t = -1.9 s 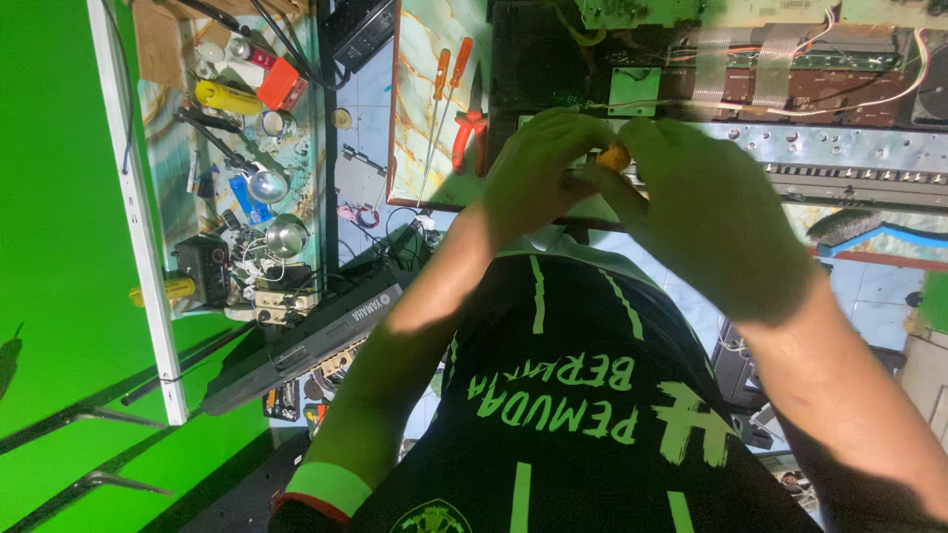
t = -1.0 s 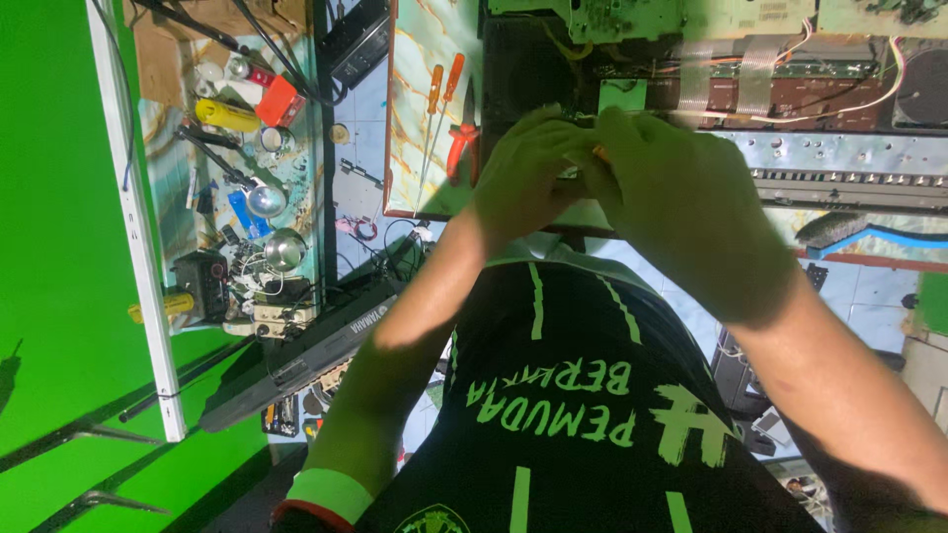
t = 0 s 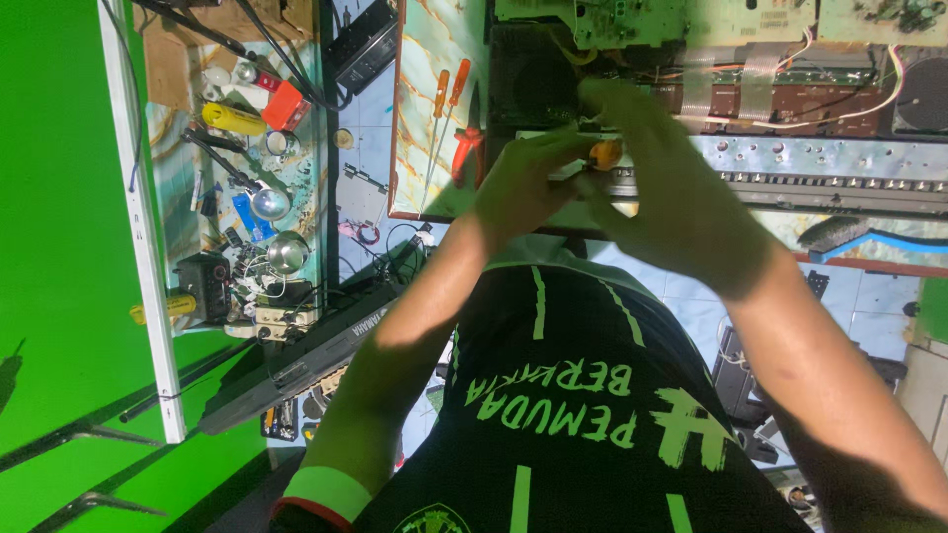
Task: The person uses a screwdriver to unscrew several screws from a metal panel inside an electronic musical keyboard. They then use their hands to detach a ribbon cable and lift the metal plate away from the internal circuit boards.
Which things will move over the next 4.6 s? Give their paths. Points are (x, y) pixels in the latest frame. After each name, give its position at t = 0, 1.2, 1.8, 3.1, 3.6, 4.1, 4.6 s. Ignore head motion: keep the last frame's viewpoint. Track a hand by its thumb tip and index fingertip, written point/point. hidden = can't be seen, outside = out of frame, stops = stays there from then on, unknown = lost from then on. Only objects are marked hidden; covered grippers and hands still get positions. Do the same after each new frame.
large orange and black screwdriver: (603, 154) (647, 145) (642, 145) (775, 137) (742, 137) (702, 187) (716, 210)
left hand: (589, 181)/(601, 134) (552, 193)/(554, 165) (556, 196)/(558, 171) (544, 198)/(549, 194) (477, 193)/(480, 176) (437, 167)/(436, 156) (450, 160)/(450, 146)
right hand: (598, 187)/(598, 104) (594, 180)/(592, 170) (593, 182)/(591, 174) (617, 190)/(616, 175) (611, 219)/(615, 217) (576, 241)/(581, 240) (588, 240)/(593, 234)

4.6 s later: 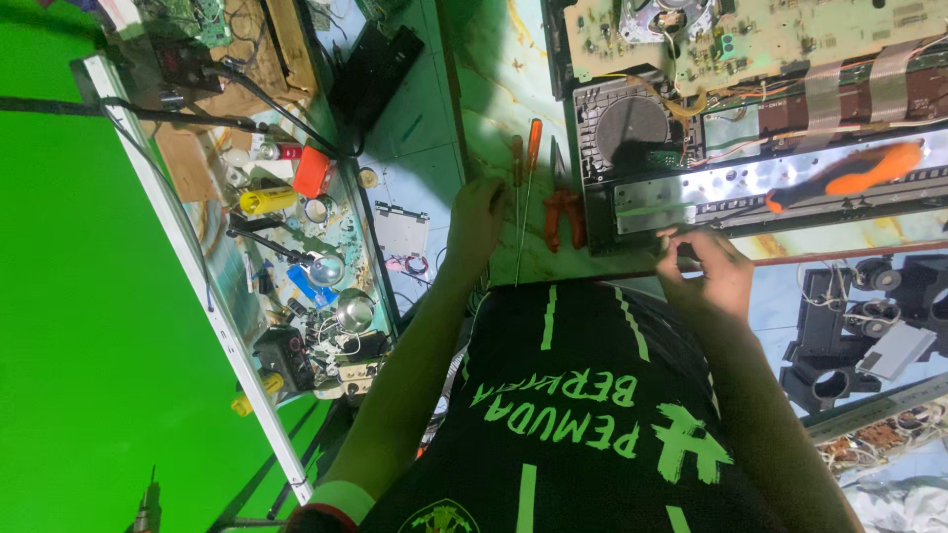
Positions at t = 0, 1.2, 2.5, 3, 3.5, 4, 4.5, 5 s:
large orange and black screwdriver: (807, 191) (779, 230) (751, 280) (671, 228) (659, 229) (651, 242) (621, 217) (546, 206)
left hand: (505, 196)/(502, 183) (512, 193)/(508, 181) (424, 204)/(421, 190) (532, 234)/(519, 216) (541, 224)/(531, 207) (542, 218)/(530, 204) (546, 215)/(534, 196) (553, 233)/(552, 184)
right hand: (668, 247)/(673, 241) (657, 238)/(658, 223) (628, 255)/(629, 239) (568, 239)/(562, 222) (561, 229)/(553, 213) (558, 225)/(551, 213) (562, 231)/(554, 216) (536, 239)/(520, 210)

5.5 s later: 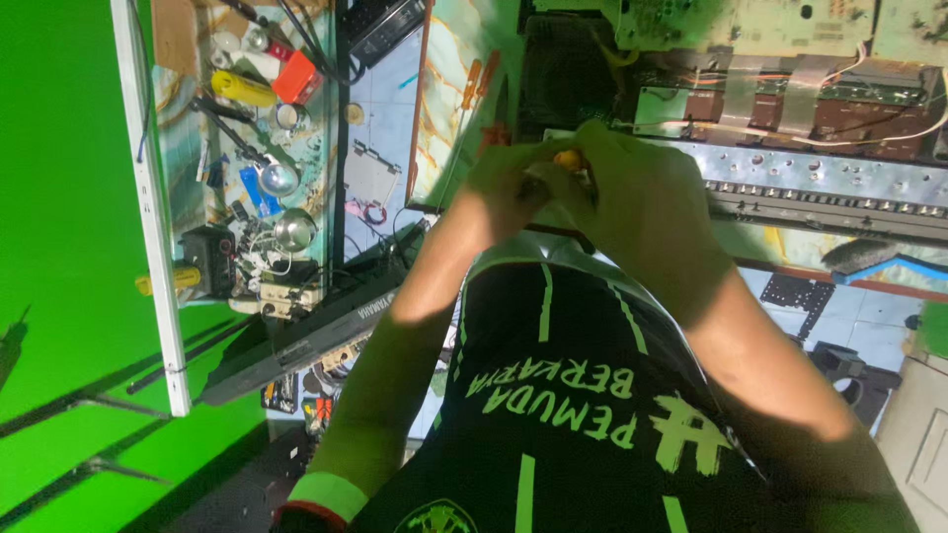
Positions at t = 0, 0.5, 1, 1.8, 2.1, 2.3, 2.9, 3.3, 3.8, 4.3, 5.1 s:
large orange and black screwdriver: (567, 160) hidden hidden hidden hidden hidden hidden (665, 171) (658, 188) (667, 190) (638, 185)
left hand: (544, 186)/(567, 146) (528, 197)/(542, 177) (542, 190)/(556, 160) (551, 192)/(558, 156) (552, 187)/(561, 151) (579, 183)/(582, 162) (637, 204)/(646, 173) (634, 192)/(650, 165) (646, 200)/(657, 175) (643, 206)/(655, 180) (622, 222)/(646, 197)
right hand: (551, 171)/(575, 160) (561, 231)/(535, 190) (555, 211)/(528, 156) (569, 203)/(548, 167) (561, 196)/(566, 162) (605, 198)/(572, 175) (668, 210)/(662, 165) (678, 218)/(656, 175) (664, 212)/(716, 174) (664, 205)/(694, 188) (649, 214)/(629, 193)

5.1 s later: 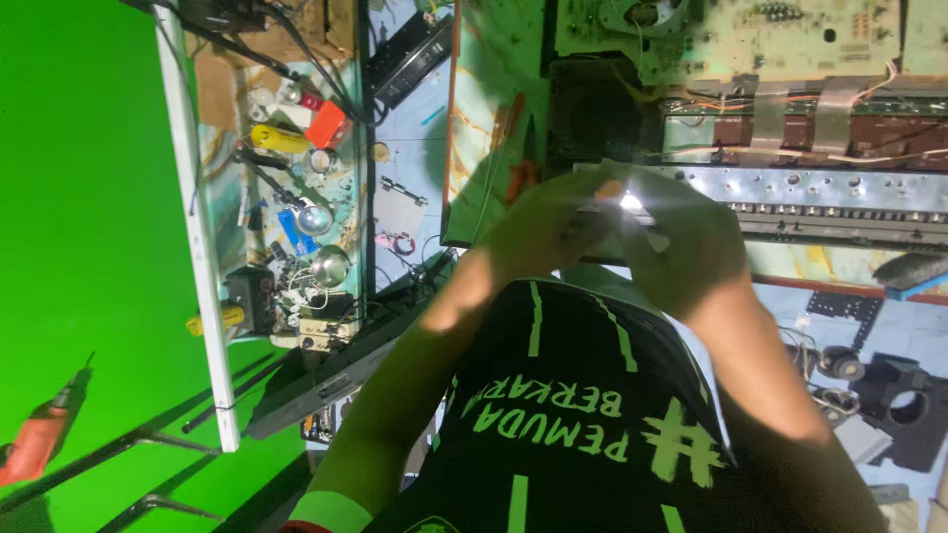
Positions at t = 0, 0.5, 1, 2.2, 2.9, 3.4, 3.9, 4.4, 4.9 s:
large orange and black screwdriver: (609, 190) (607, 211) (615, 220) (616, 193) (603, 223) (618, 222) (619, 219) (834, 244) (821, 308)
left hand: (604, 227)/(621, 201) (590, 235)/(608, 201) (601, 243)/(620, 204) (603, 224)/(619, 180) (591, 236)/(604, 208) (610, 237)/(624, 208) (611, 239)/(612, 206) (577, 247)/(580, 236) (578, 251)/(588, 248)
right hand: (618, 216)/(596, 198) (584, 238)/(620, 183) (589, 244)/(604, 186) (627, 220)/(620, 192) (602, 252)/(592, 198) (600, 233)/(599, 214) (586, 234)/(582, 218) (615, 255)/(610, 246) (597, 271)/(593, 250)

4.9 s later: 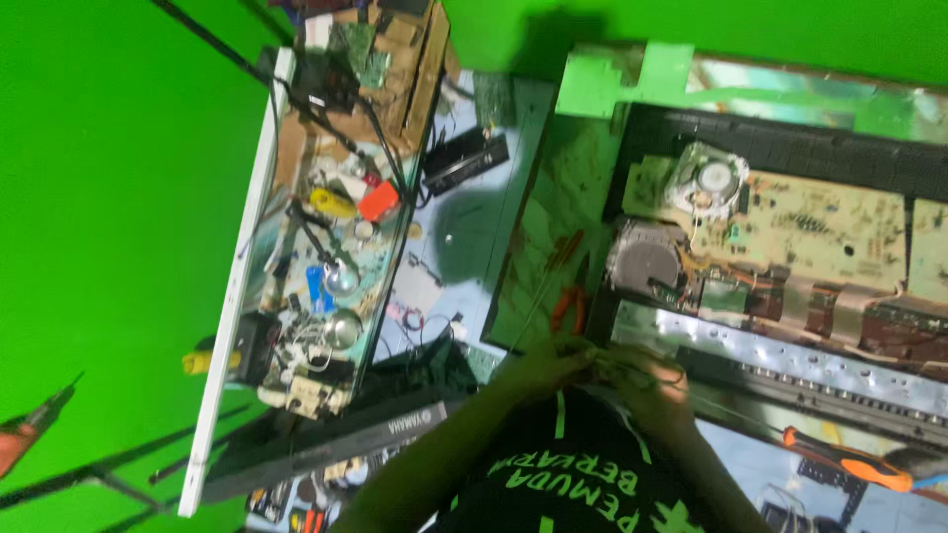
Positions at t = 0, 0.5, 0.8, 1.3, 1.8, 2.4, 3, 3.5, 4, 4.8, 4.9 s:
large orange and black screwdriver: (807, 446) (742, 460) (718, 466) (677, 501) (661, 479) (655, 488) (640, 285) (654, 296) (640, 286) (708, 326) (706, 340)
left hand: (592, 356)/(600, 356) (567, 326)/(575, 338) (575, 341)/(572, 342) (566, 350)/(566, 338) (583, 314)/(585, 311) (591, 309)/(593, 293) (649, 341)/(652, 351) (635, 350)/(624, 347) (651, 343)/(633, 347) (661, 360)/(656, 348) (659, 361)/(657, 349)
right hand: (610, 373)/(610, 354) (595, 360)/(595, 351) (607, 356)/(603, 351) (622, 381)/(618, 363) (613, 385)/(609, 372) (618, 379)/(615, 364) (675, 378)/(672, 365) (713, 373)/(720, 366) (713, 364)/(723, 355) (715, 377)/(714, 367) (713, 378)/(711, 368)

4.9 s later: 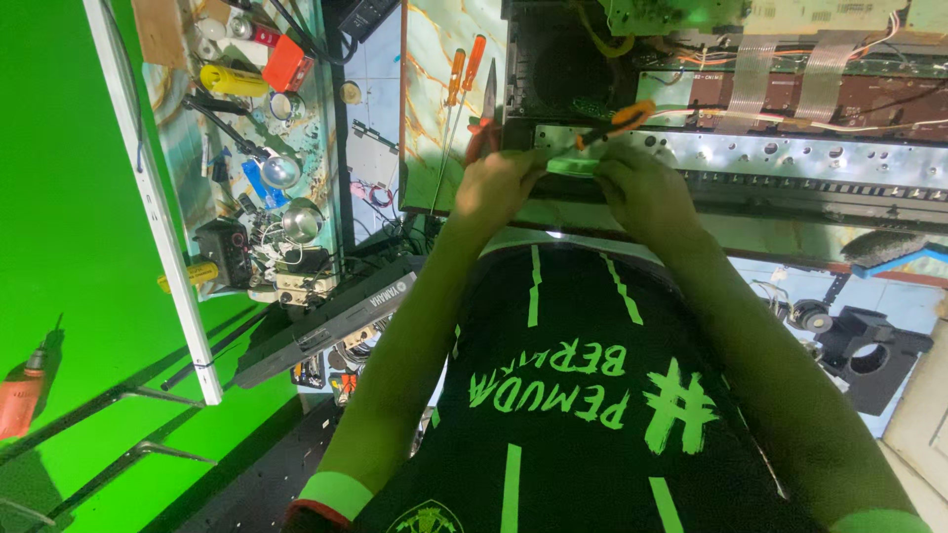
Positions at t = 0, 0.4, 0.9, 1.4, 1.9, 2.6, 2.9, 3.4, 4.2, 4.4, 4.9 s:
large orange and black screwdriver: (597, 133) (596, 148) (720, 264) (730, 260) (677, 279) (664, 283) (656, 278) (661, 170) (649, 206) (665, 211) (628, 189)
left hand: (544, 170)/(544, 156) (553, 190)/(540, 177) (622, 242)/(640, 225) (629, 242)/(651, 231) (559, 165)/(563, 139) (565, 170)/(573, 140) (567, 170)/(574, 138) (548, 153)/(568, 117) (617, 210)/(640, 181) (614, 207)/(641, 185) (605, 198)/(625, 185)
right hand: (598, 179)/(598, 167) (595, 191)/(594, 173) (582, 236)/(574, 210) (587, 236)/(584, 217) (595, 188)/(593, 171) (589, 184)/(588, 169) (590, 181)/(585, 167) (586, 154)/(593, 146) (688, 228)/(694, 182) (641, 212)/(678, 200) (641, 201)/(660, 209)

